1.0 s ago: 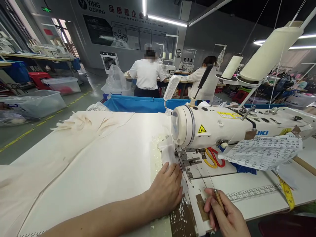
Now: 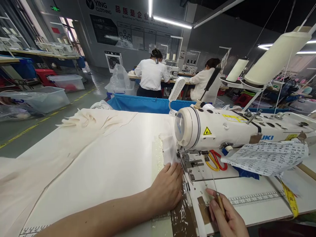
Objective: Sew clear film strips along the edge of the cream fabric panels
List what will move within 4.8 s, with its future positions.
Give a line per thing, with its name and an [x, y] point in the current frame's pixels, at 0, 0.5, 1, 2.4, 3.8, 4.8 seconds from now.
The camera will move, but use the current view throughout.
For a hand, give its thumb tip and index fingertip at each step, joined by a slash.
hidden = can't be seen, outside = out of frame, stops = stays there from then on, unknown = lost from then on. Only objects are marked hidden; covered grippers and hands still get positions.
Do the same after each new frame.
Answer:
wooden-handled awl: [219, 199] [203, 190] [185, 179] hidden [222, 194] [222, 201]
cream fabric panel: [169, 151] [169, 147] [168, 143] [169, 137] [159, 143] [167, 136]
left hand: [184, 188]/[184, 169] [180, 179]/[182, 164] [177, 178]/[180, 165] [166, 151]/[168, 144] [165, 160]/[165, 157] [163, 162]/[164, 158]
right hand: [210, 197]/[205, 190] [205, 193]/[202, 182] [183, 190]/[176, 182] unknown

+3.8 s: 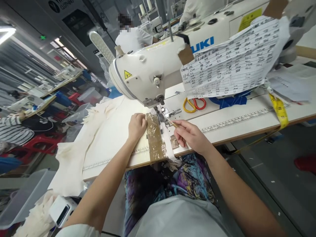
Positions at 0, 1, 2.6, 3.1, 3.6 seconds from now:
wooden-handled awl: [175, 125] [169, 129] hidden hidden hidden
cream fabric panel: [142, 109] [147, 101] stops
long whitish tape strip: [168, 145] [168, 145] [202, 135] [201, 139] [148, 195]
left hand: [143, 119]/[146, 117] [142, 121]/[145, 118] [157, 179]/[161, 174] [170, 170]/[172, 171] [90, 231]/outside
right hand: [176, 128]/[170, 123] [168, 134]/[168, 126] unknown

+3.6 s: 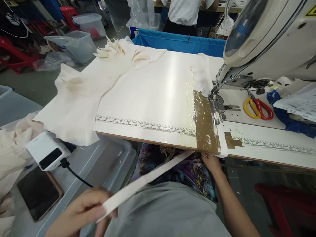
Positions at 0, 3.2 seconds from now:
long whitish tape strip: [158, 172] [214, 130]

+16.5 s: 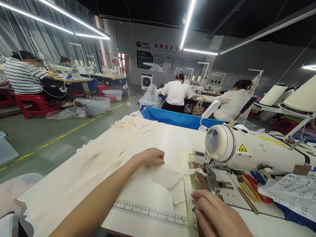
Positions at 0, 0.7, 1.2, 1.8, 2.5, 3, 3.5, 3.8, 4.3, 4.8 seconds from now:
cream fabric panel: [168, 175] [168, 168] [168, 165] [165, 165] [167, 167] [167, 167] [167, 167] [168, 166] [169, 170] [170, 170]
small grey marking chalk: hidden [180, 172] [163, 145] [160, 147] [161, 148] [162, 149] [162, 148] [167, 153] stops
left hand: [162, 161]/[160, 163] [160, 160]/[164, 155] [158, 160]/[159, 151] [157, 160]/[158, 152] [157, 159]/[158, 153] [157, 159]/[159, 151] [157, 160]/[160, 153] [157, 160]/[160, 153] [161, 161]/[165, 157] [162, 160]/[164, 157]
right hand: [197, 209]/[194, 213] [181, 171]/[183, 179] [161, 146]/[162, 145] [159, 147]/[159, 147] [159, 149]/[161, 150] [161, 149]/[162, 149] [160, 150]/[161, 150] [166, 153]/[167, 154] [167, 153]/[167, 153] [168, 156]/[168, 156]

